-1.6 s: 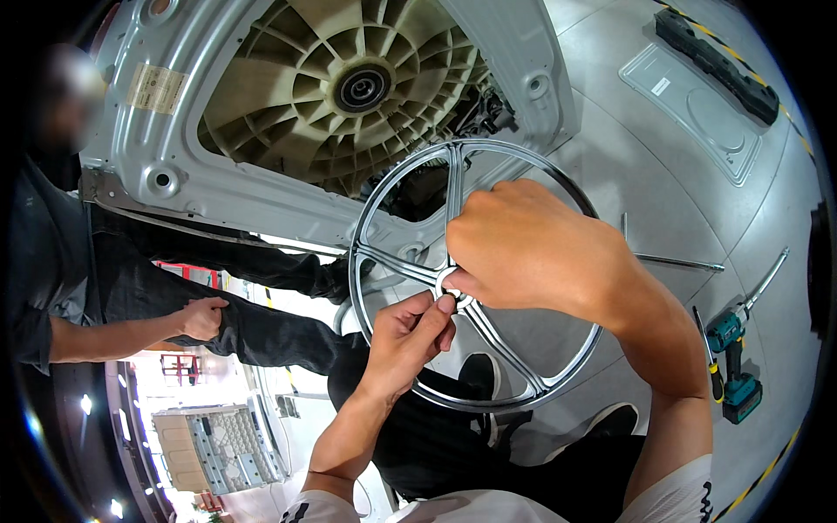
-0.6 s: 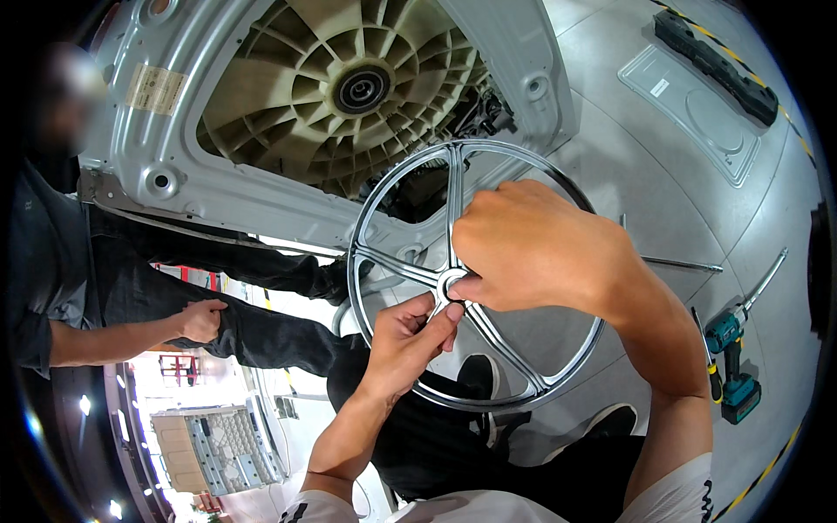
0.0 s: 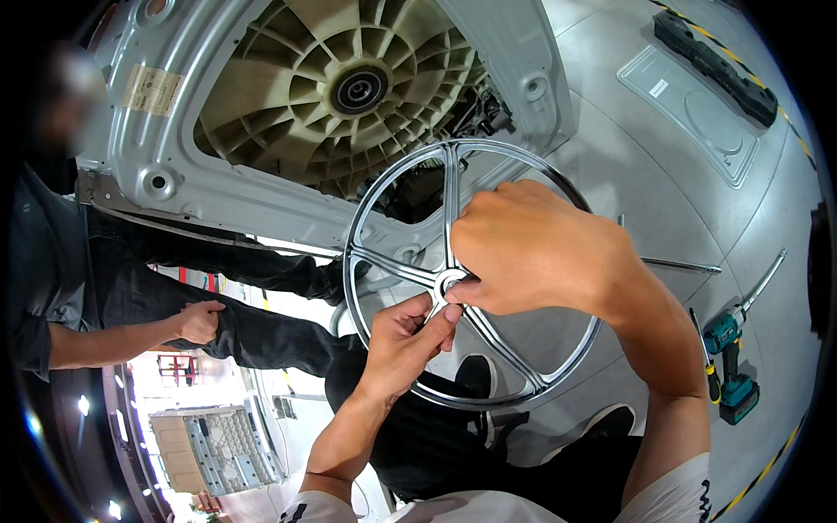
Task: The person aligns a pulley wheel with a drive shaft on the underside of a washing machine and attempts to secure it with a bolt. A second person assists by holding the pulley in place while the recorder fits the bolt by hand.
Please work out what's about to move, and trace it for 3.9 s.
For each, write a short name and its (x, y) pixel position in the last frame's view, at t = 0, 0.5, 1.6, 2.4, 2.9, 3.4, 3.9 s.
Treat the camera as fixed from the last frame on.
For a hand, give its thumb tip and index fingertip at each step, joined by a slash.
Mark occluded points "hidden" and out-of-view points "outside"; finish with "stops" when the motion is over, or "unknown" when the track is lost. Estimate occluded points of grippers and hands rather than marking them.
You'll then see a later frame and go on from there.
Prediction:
left hand: (455, 307)/(452, 327) (453, 306)/(454, 324) (443, 300)/(451, 323) stops
right hand: (469, 291)/(508, 260) (468, 291)/(506, 261) (460, 287)/(494, 261) stops

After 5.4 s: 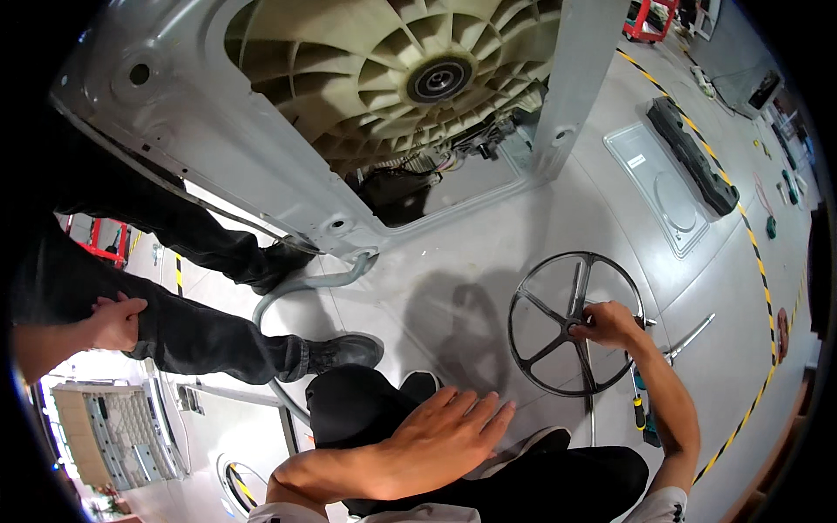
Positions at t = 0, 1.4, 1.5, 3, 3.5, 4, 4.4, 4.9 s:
silver five-spoke pulley wheel: (573, 326) (594, 345) (594, 345) (556, 337) (532, 348) (533, 366) (544, 373) (547, 361)
left hand: (489, 454)/(506, 407) (485, 445)/(504, 404) (486, 445)/(505, 403) (489, 443)/(507, 401) (496, 439)/(517, 398) (521, 342)/(546, 264) (493, 318)/(522, 313) (523, 304)/(537, 350)
right hand: (572, 332)/(585, 325) (598, 347)/(605, 352) (598, 348)/(605, 353) (559, 345)/(569, 348) (536, 363)/(548, 352) (533, 384)/(542, 369) (539, 391)/(558, 377) (550, 376)/(559, 365)

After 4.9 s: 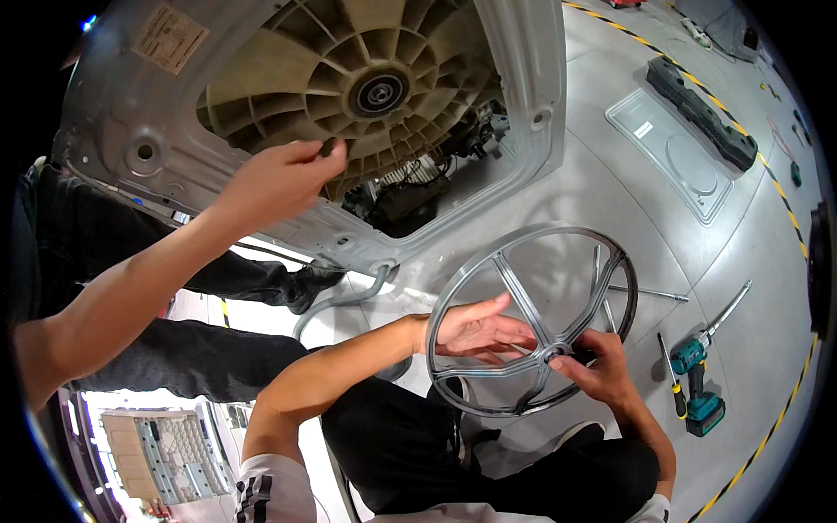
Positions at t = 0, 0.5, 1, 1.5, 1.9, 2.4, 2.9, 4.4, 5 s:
silver five-spoke pulley wheel: (547, 349) (541, 346) (532, 325) (528, 305) (526, 297) (486, 265) (399, 134) (458, 250) (530, 248)
left hand: (505, 291)/(539, 339) (519, 326)/(546, 333) (502, 288)/(540, 319) (492, 278)/(536, 303) (492, 279)/(529, 297) (439, 247)/(493, 270) (351, 195)/(368, 185) (449, 324)/(449, 312) (492, 328)/(499, 317)
right hand: (553, 365)/(563, 353) (549, 360)/(551, 338) (552, 334)/(562, 315) (548, 317)/(552, 303) (547, 314)/(549, 300) (530, 298)/(524, 267) (461, 250)/(453, 205) (479, 227)/(488, 234) (555, 201)/(545, 223)

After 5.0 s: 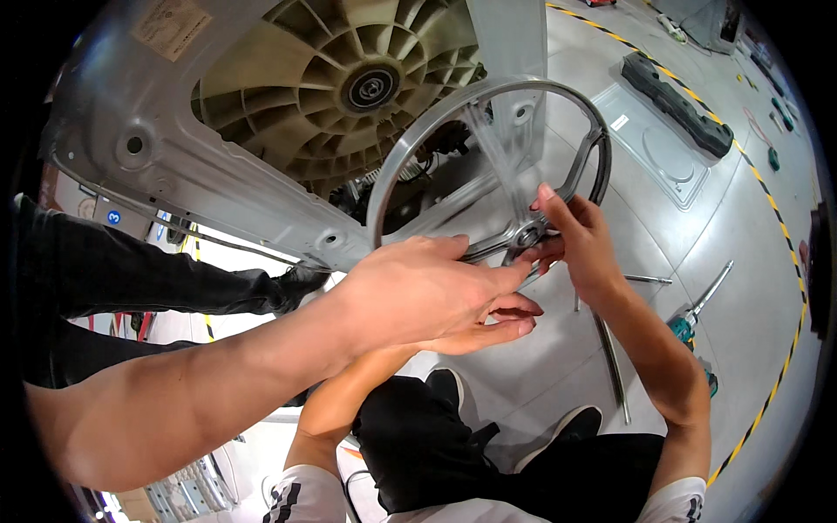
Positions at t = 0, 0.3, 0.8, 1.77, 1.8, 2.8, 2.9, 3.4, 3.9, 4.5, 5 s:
silver five-spoke pulley wheel: (522, 231) (552, 224) (516, 256) (483, 235) (483, 235) (490, 251) (494, 255) (507, 267) (512, 288) (553, 258) (546, 277)
left hand: (486, 315)/(491, 305) (517, 305)/(528, 288) (510, 280)/(508, 255) (483, 251)/(488, 259) (482, 250)/(488, 259) (486, 257)/(488, 272) (490, 259)/(492, 272) (503, 278)/(504, 272) (526, 298)/(515, 285) (556, 261)/(547, 262) (544, 278)/(533, 279)
right hand: (545, 184)/(534, 208) (563, 186)/(556, 207) (513, 221)/(520, 241) (499, 268)/(503, 259) (500, 269)/(503, 259) (526, 264)/(523, 238) (523, 268)/(522, 244) (528, 281)/(541, 272) (529, 305)/(539, 294) (557, 278)/(569, 274) (554, 295)/(568, 286)

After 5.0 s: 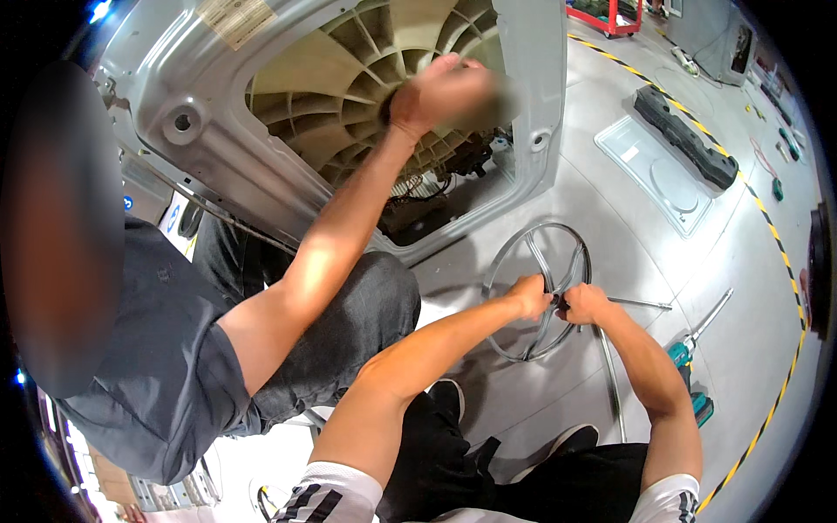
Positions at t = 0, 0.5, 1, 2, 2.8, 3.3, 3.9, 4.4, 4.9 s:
silver five-spoke pulley wheel: (553, 298) (563, 294) (547, 304) (538, 310) (540, 309) (540, 310) (540, 311) (542, 313) (540, 322)
left hand: (552, 298)/(541, 299) (562, 290)/(550, 296) (547, 305)/(539, 304) (538, 309)/(534, 308) (538, 310)/(532, 311) (539, 310)/(532, 311) (540, 311)/(534, 312) (541, 311)/(534, 314) (552, 330)/(545, 322)
right hand: (560, 315)/(573, 308) (566, 315)/(578, 309) (557, 325)/(565, 319) (547, 331)/(559, 323) (549, 332)/(559, 323) (548, 333)/(559, 323) (548, 334)/(558, 323) (553, 335)/(561, 323) (552, 335)/(552, 323)

